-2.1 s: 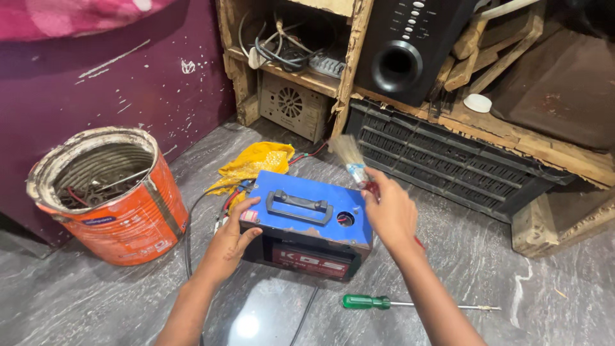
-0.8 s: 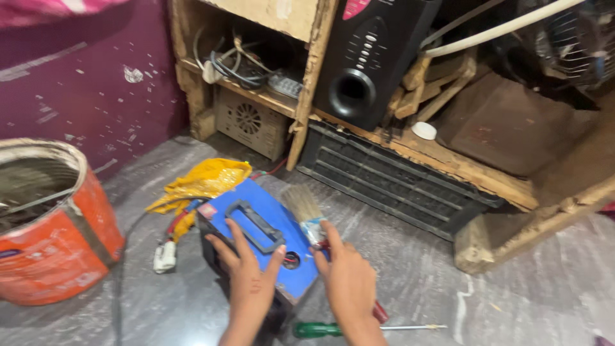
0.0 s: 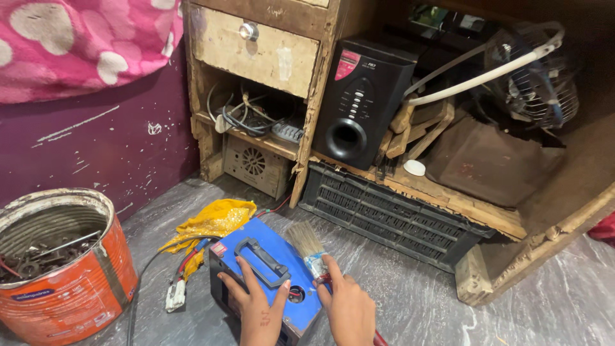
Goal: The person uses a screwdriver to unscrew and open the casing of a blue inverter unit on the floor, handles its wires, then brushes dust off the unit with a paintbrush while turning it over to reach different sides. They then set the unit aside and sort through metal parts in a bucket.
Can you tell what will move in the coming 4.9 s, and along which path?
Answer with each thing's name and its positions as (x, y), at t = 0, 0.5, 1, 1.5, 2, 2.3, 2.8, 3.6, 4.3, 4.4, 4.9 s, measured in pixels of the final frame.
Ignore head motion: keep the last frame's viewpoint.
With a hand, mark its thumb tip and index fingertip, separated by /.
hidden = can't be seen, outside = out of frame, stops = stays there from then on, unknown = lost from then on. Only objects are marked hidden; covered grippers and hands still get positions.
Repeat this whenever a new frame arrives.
blue inverter unit: (266, 284) (265, 284) (273, 292) (276, 316) (278, 335) (278, 341) outside outside outside outside outside
red-handled paintbrush: (327, 280) (328, 283) (336, 291) (336, 295) (348, 323) (350, 332) outside outside (345, 295) (338, 273) (382, 318)
left hand: (288, 285)/(237, 257) (288, 290)/(237, 263) (295, 296)/(242, 273) (321, 334)/(253, 309) outside outside outside outside outside outside outside/(279, 338)
right hand: (317, 285)/(326, 253) (319, 293)/(329, 258) (326, 297)/(335, 269) (331, 309)/(333, 278) (355, 340)/(339, 296) outside/(337, 304) outside/(347, 344) outside (344, 307)/(342, 297) (333, 276)/(329, 271) (379, 343)/(366, 309)

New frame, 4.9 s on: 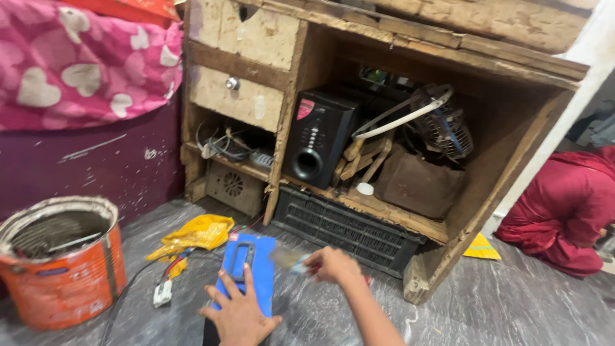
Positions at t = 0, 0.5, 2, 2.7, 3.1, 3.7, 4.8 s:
blue inverter unit: (242, 286) (241, 297) (235, 298) (223, 297) (217, 287) (225, 285) (230, 262)
red-handled paintbrush: (315, 267) (291, 259) (291, 253) (319, 273) (295, 272) (308, 258) (291, 212)
left hand: (277, 323)/(245, 267) (227, 337)/(247, 279) (236, 321)/(240, 253) (212, 300)/(238, 256) (215, 285)/(194, 247) (258, 284)/(190, 281) (255, 262)/(206, 243)
right hand: (313, 283)/(306, 263) (291, 269)/(282, 252) (298, 264)/(280, 252) (328, 284)/(307, 272) (304, 280)/(281, 271) (311, 268)/(293, 260) (291, 219)/(281, 215)

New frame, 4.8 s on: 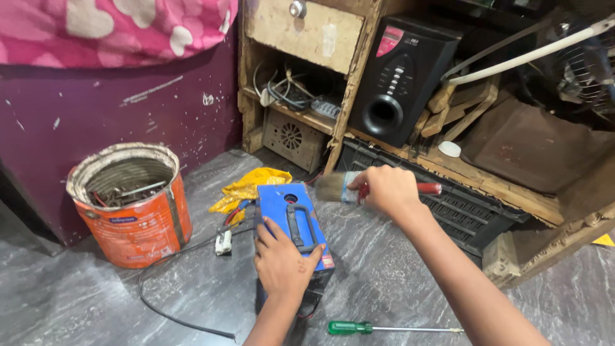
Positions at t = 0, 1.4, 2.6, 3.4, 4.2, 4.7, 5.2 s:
blue inverter unit: (293, 245) (281, 238) (277, 252) (271, 257) (284, 256) (285, 252) (281, 233)
red-handled paintbrush: (370, 187) (342, 206) (356, 239) (362, 223) (348, 210) (334, 230) (318, 210)
left hand: (322, 248)/(264, 220) (288, 218)/(256, 205) (306, 271)/(287, 210) (301, 280)/(286, 215) (301, 283)/(294, 201) (307, 269)/(303, 213) (302, 249)/(298, 198)
right hand: (369, 196)/(357, 189) (341, 211)/(323, 208) (360, 245)/(344, 240) (363, 235)/(343, 219) (357, 224)/(336, 207) (337, 232)/(318, 216) (321, 272)/(296, 253)

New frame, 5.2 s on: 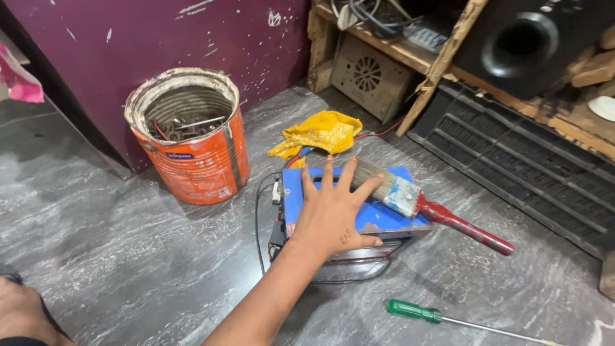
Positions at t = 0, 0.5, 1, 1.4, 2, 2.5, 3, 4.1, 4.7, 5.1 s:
blue inverter unit: (351, 219) (343, 214) (347, 209) (335, 203) (323, 224) (337, 261) (335, 301) (323, 330) (322, 334) (324, 326)
red-handled paintbrush: (423, 206) (423, 206) (423, 206) (423, 206) (422, 240) (434, 260) (433, 290) (442, 344) stops
left hand: (378, 246)/(381, 175) (370, 244)/(374, 173) (367, 243)/(377, 173) (354, 208)/(372, 180) (360, 243)/(362, 170) (352, 305)/(362, 195) outside/(364, 231) outside/(335, 275) stops
right hand: outside/(400, 318) outside/(394, 294) (414, 291)/(381, 231) (386, 211)/(377, 168) (350, 231)/(374, 173) (381, 264)/(405, 199) (396, 305)/(416, 229) outside/(415, 277) outside/(420, 280) outside/(420, 277)

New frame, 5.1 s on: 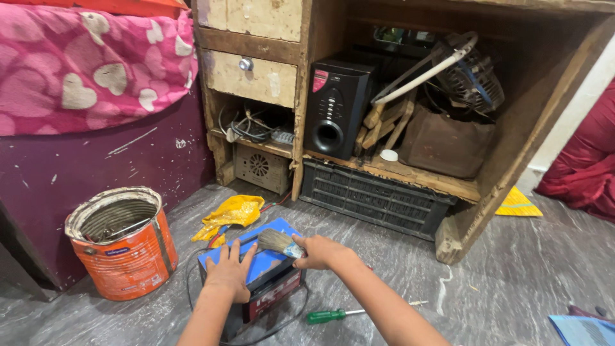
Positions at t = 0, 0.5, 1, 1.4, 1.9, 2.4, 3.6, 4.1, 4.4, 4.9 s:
blue inverter unit: (254, 271) (258, 258) (256, 256) (256, 246) (250, 238) (252, 236) (252, 241) (252, 250) (254, 262) (257, 270)
red-handled paintbrush: (309, 255) (310, 245) (311, 235) (312, 212) (294, 215) (293, 214) (293, 218) (298, 225) (302, 232) (364, 208)
left hand: (240, 295)/(253, 243) (246, 289)/(256, 239) (264, 280)/(248, 226) (265, 266)/(243, 216) (261, 258)/(241, 214) (261, 262)/(243, 213) (261, 267)/(241, 218) (263, 277)/(242, 225) (259, 298)/(244, 233) (260, 309)/(241, 241)
right hand: (298, 267)/(296, 235) (302, 259)/(296, 229) (304, 250)/(294, 222) (306, 231)/(289, 209) (286, 231)/(274, 215) (285, 228)/(276, 209) (288, 233)/(278, 212) (292, 240)/(279, 217) (296, 248)/(282, 224) (355, 217)/(352, 217)

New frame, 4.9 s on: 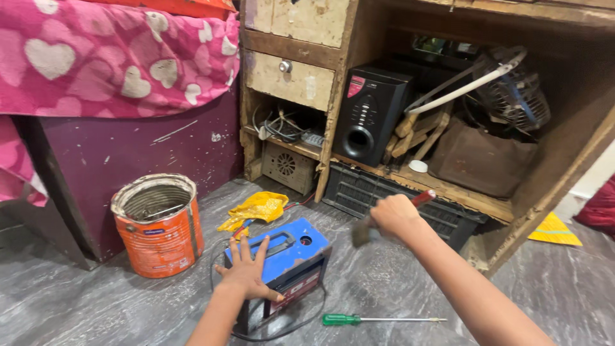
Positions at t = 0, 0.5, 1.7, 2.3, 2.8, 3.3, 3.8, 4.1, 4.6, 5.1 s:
blue inverter unit: (278, 266) (278, 269) (283, 281) (281, 279) (282, 272) (282, 248) (273, 244) (272, 239) (273, 237) (271, 249)
red-handled paintbrush: (389, 217) (368, 229) (361, 251) (353, 252) (352, 249) (354, 232) (339, 217) (313, 230) (335, 220) (301, 213)
left hand: (278, 304)/(265, 237) (267, 306)/(259, 244) (272, 313)/(261, 258) (270, 311)/(259, 257) (269, 309)/(259, 255) (280, 290)/(270, 234) (271, 278)/(267, 223) (258, 267)/(259, 213) (260, 263)/(261, 212) (304, 258)/(264, 225)
right hand: (379, 226)/(376, 226) (361, 234)/(347, 232) (360, 255)/(340, 247) (358, 257)/(333, 247) (358, 255)/(333, 242) (349, 240)/(335, 235) (336, 221)/(322, 216) (313, 230)/(293, 222) (331, 226)/(318, 212) (301, 219)/(294, 200)

